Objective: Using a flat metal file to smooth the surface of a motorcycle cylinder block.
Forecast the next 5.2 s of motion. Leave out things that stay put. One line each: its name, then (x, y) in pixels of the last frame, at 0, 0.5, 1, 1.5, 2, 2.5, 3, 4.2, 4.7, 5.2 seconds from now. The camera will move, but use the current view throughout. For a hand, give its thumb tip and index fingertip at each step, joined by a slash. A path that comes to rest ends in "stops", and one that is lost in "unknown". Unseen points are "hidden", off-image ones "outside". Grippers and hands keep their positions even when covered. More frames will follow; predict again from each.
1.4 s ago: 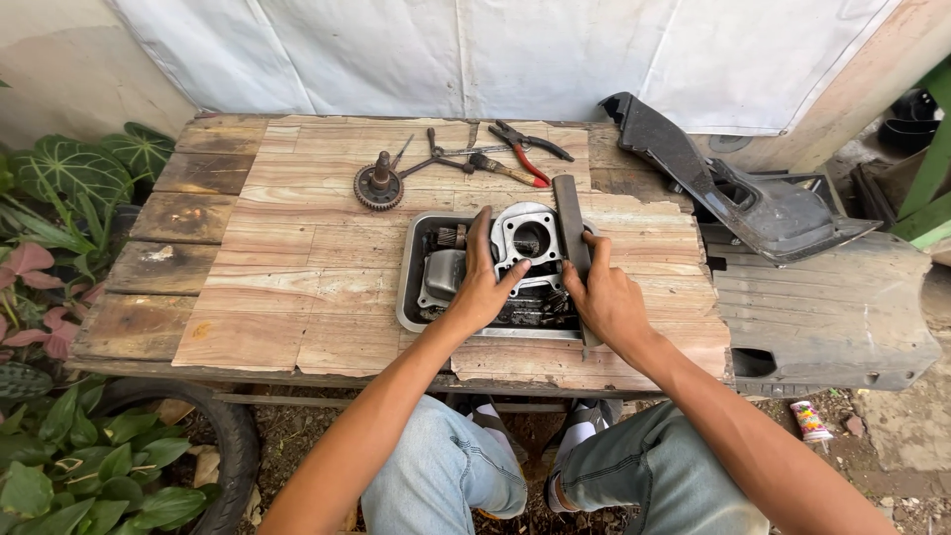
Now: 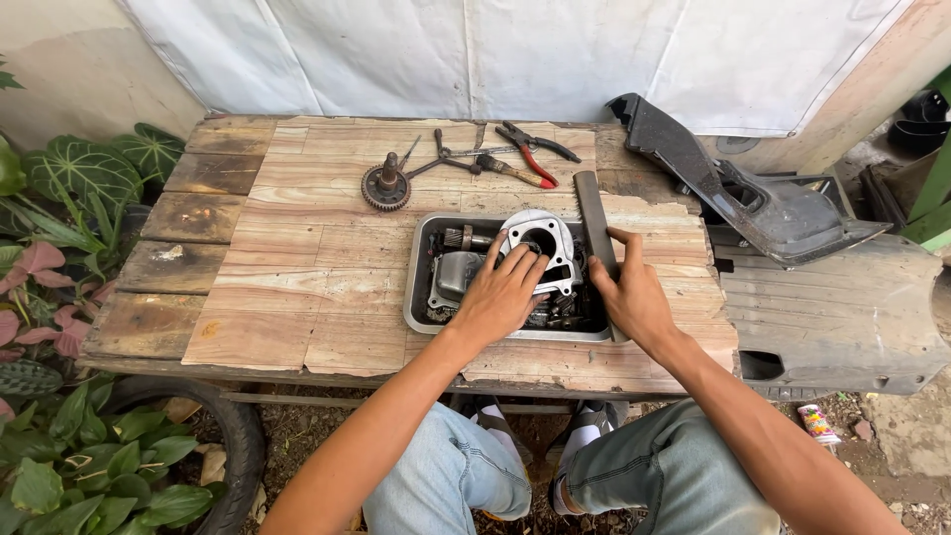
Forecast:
flat metal file: (600, 250) (588, 254) (587, 251) (580, 260) (583, 259) (586, 259) (585, 260) (588, 256) (585, 259) (579, 263)
right hand: (587, 262)/(605, 233) (577, 266)/(590, 236) (573, 264)/(589, 234) (568, 273)/(582, 242) (567, 271)/(583, 241) (572, 270)/(587, 242) (575, 272)/(589, 244) (570, 265)/(589, 235) (567, 268)/(590, 238) (563, 274)/(581, 243)

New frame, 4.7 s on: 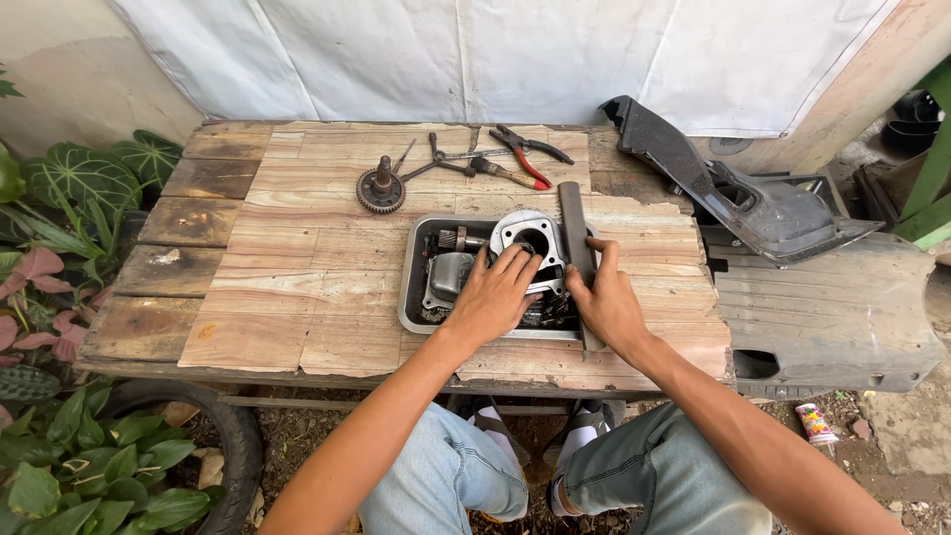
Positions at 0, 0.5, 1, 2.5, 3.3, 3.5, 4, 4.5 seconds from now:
flat metal file: (580, 262) (574, 266) (571, 264) (579, 271) (557, 269) (548, 266) (531, 234) (530, 228)
left hand: (537, 291)/(539, 257) (538, 292)/(539, 256) (536, 292)/(537, 256) (538, 294)/(540, 260) (564, 307)/(542, 267) (562, 297)/(544, 268) (567, 304)/(543, 266) (563, 309)/(542, 267)
right hand: (562, 271)/(584, 241) (557, 277)/(575, 246) (556, 275)/(574, 243) (567, 278)/(582, 254) (560, 298)/(561, 269) (550, 295)/(554, 265) (529, 254)/(534, 228) (535, 257)/(537, 226)

